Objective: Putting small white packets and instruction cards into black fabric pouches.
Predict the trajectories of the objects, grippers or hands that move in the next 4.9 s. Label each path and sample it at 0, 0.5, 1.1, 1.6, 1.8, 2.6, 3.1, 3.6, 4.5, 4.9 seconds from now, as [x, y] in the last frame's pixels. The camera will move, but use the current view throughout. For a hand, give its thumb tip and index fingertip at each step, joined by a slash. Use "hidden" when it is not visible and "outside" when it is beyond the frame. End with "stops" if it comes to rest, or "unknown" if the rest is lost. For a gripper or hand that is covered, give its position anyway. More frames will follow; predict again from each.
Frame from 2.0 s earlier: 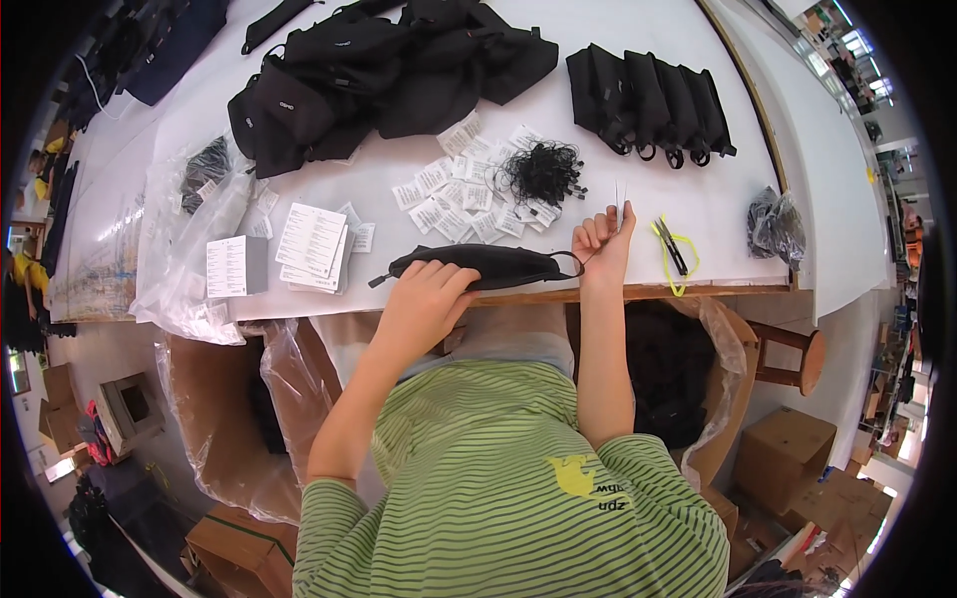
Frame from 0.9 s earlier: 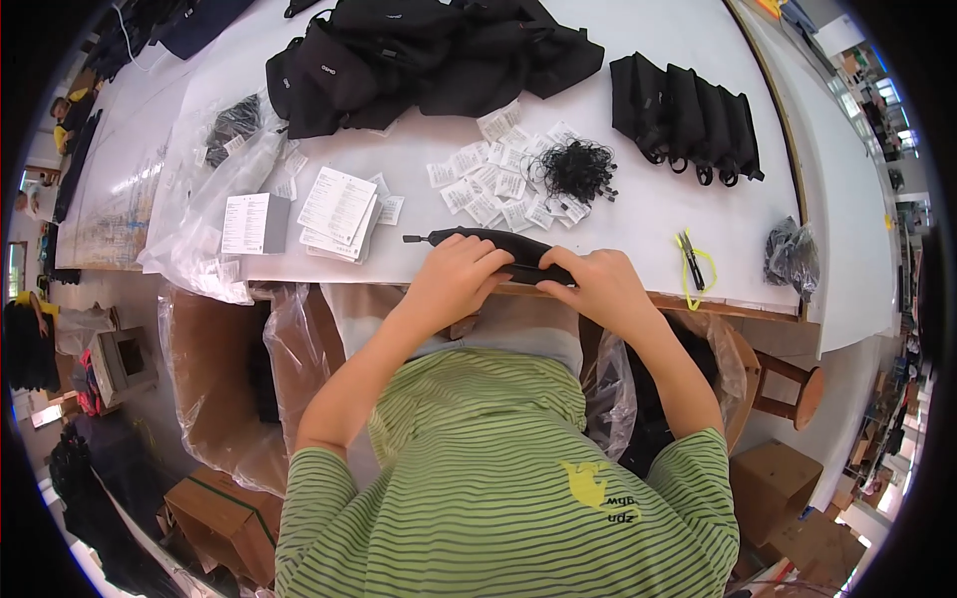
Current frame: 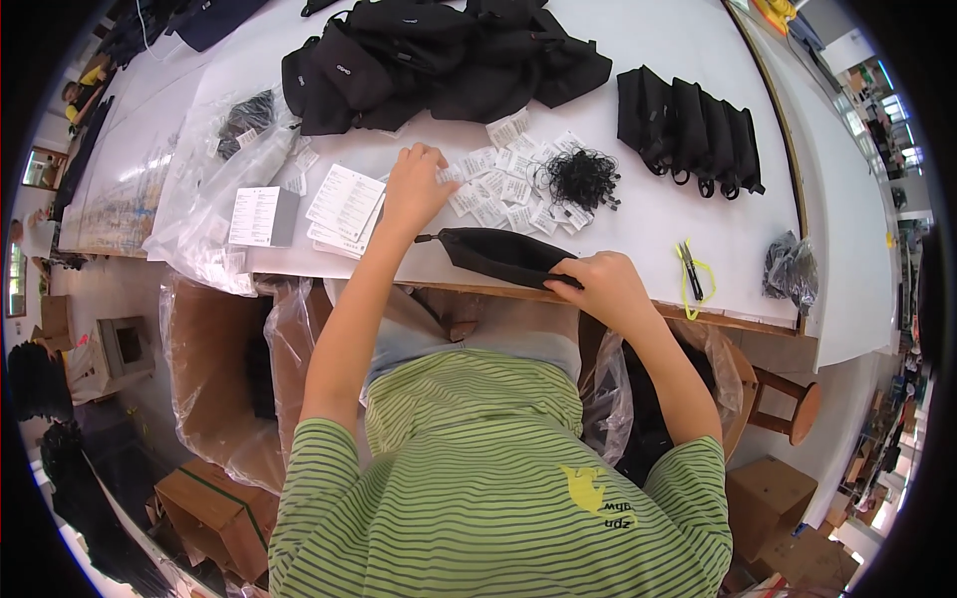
black zippered fabric pouch: [505, 256] [512, 253] [513, 238] [471, 228] [474, 232] [508, 272] [451, 250] [460, 238] [507, 246] [621, 206]
left hand: [452, 179]/[441, 163] [504, 254]/[497, 239] [488, 245]/[467, 207] [475, 242]/[469, 218] [478, 247]/[473, 225] [513, 278]/[513, 257] [443, 242]/[461, 237] [434, 234]/[455, 223] [461, 227]/[453, 222] [449, 234]/[454, 223]
right hand: [551, 284]/[562, 275] [553, 283]/[562, 273] [558, 267]/[568, 253] [571, 256]/[556, 253] [559, 260]/[541, 260] [545, 215]/[549, 202] [502, 313]/[506, 309] [532, 306]/[546, 267] [546, 263]/[549, 240] [673, 237]/[671, 219]

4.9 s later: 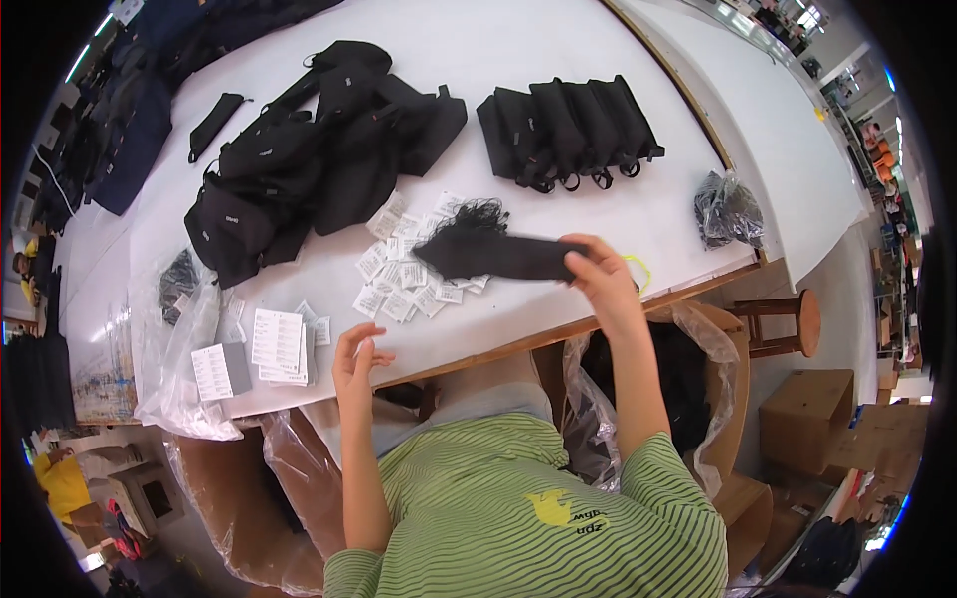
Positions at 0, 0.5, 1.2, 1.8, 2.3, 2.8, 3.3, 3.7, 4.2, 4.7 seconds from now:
black zippered fabric pouch: [501, 257] [658, 111] [646, 115] stops
gray and white instruction card: [278, 338] [278, 338] [278, 338] [278, 338] [276, 335] [349, 359] [413, 375] [407, 368] [402, 390] [404, 419]
black tag string: hidden hidden hidden hidden [391, 211] [487, 302] [473, 301] [442, 340] [418, 362] [417, 400]
left hand: [369, 339]/[372, 327] [372, 344]/[370, 332] [269, 349]/[231, 341] [277, 349]/[248, 340] [267, 345]/[257, 346] [371, 371]/[331, 334] [433, 389]/[409, 356] [427, 375]/[407, 349] [412, 382]/[404, 360] [391, 397]/[411, 395]
right hand: [570, 257]/[564, 238] [678, 127]/[677, 128] [578, 174]/[581, 169] [426, 231]/[429, 228] [416, 205]/[421, 202] [506, 310]/[509, 303] [478, 308]/[473, 300] [448, 342]/[454, 334] [421, 367]/[427, 365] [426, 400]/[425, 389]

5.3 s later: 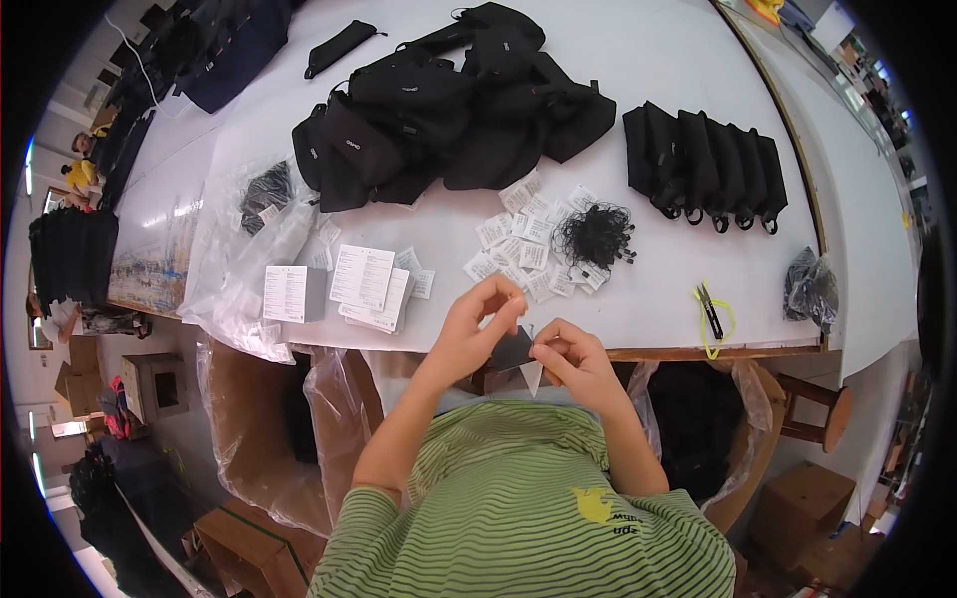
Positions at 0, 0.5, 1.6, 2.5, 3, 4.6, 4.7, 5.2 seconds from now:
black zippered fabric pouch: [501, 60] [501, 58] [499, 297] [509, 312] [498, 315] [507, 315] stops
gray and white instruction card: [511, 350] [572, 337] hidden hidden hidden hidden hidden hidden
black tag string: [526, 332] [592, 327] [529, 334] [542, 359] [532, 360] [524, 369] stops
left hand: [520, 299]/[518, 300] [494, 79]/[473, 83] [525, 340]/[525, 330] [534, 365]/[532, 359] [531, 367]/[528, 357] [522, 375]/[521, 370] [522, 375]/[521, 370] [530, 375]/[523, 376]
right hand: [535, 351]/[538, 352] [594, 343]/[594, 347] [538, 337]/[538, 330] [559, 344]/[563, 343] [550, 344]/[551, 351] [538, 354]/[543, 354] [539, 355]/[544, 355] [540, 355]/[547, 366]

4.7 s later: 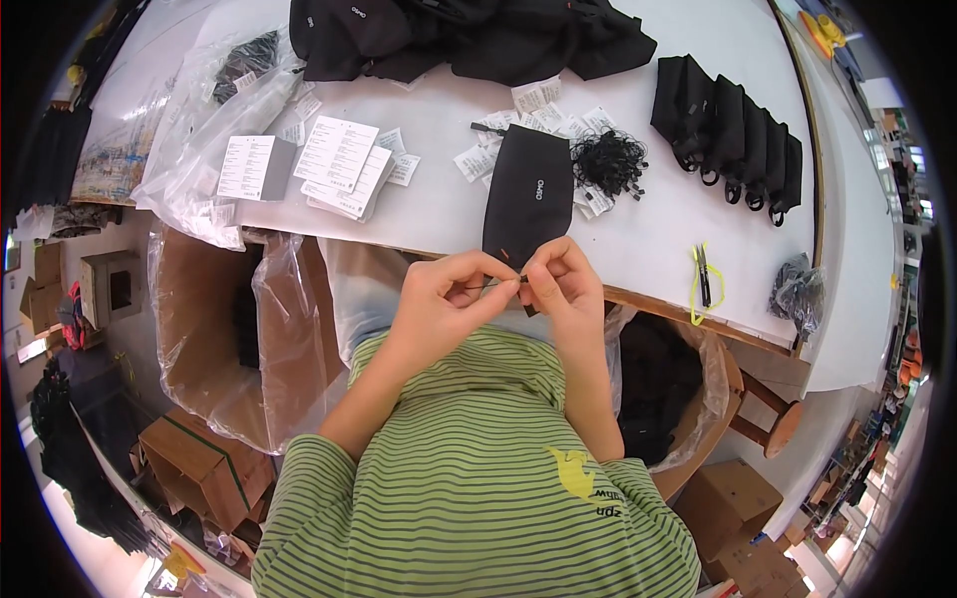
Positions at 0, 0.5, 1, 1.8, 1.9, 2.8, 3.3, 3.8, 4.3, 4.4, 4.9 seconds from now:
black zippered fabric pouch: [529, 194] [532, 193] [554, 199] [504, 257] [499, 254] [490, 233] [492, 227] [494, 223] [496, 219] [496, 221] [481, 222]
gray and white instruction card: hidden hidden hidden [550, 342] [550, 342] [649, 338] [648, 339] [664, 230] [653, 203] [643, 199] hidden
black tag string: [511, 281] [512, 282] [560, 328] hidden hidden [614, 278] [610, 283] [615, 254] [611, 238] [612, 245] hidden
left hand: [507, 287]/[506, 282] [517, 289]/[509, 289] [543, 357]/[543, 345] [489, 289]/[510, 273] [486, 286]/[507, 269] [483, 267]/[492, 243] [483, 246]/[506, 230] [484, 246]/[512, 234] [487, 249]/[495, 226] stops
right hand: [533, 267]/[537, 268] [534, 267]/[539, 282] [556, 229]/[565, 208] [560, 270]/[547, 254] [550, 273]/[547, 240] [652, 309]/[642, 288] [641, 340]/[644, 303] [674, 216]/[656, 222] [667, 196]/[654, 202] [650, 194]/[638, 202] [494, 241]/[513, 223]

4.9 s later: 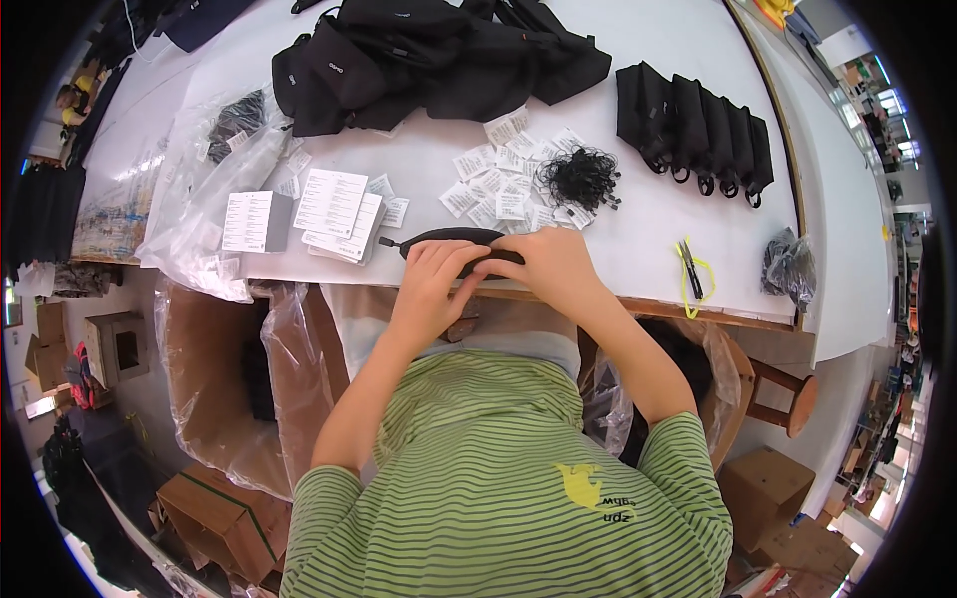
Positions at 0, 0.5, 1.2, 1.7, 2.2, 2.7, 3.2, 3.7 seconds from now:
black zippered fabric pouch: [471, 251] [471, 255] [489, 255] [481, 256] [480, 249] [472, 248] [481, 227] [467, 243]
small white packet: [458, 197] [458, 197] [466, 231] hidden hidden hidden hidden hidden
left hand: [477, 273]/[480, 253] [450, 164]/[432, 165] [473, 242]/[468, 228] [475, 280]/[475, 264] [492, 273]/[488, 253] outside [380, 458]/[393, 452] [481, 259]/[470, 236]
right hand: [485, 267]/[501, 249] [511, 275]/[527, 265] [512, 269]/[528, 260] [514, 281]/[529, 272] [517, 266]/[524, 251] [515, 260]/[519, 243] [530, 256]/[537, 244] [552, 277]/[537, 274]

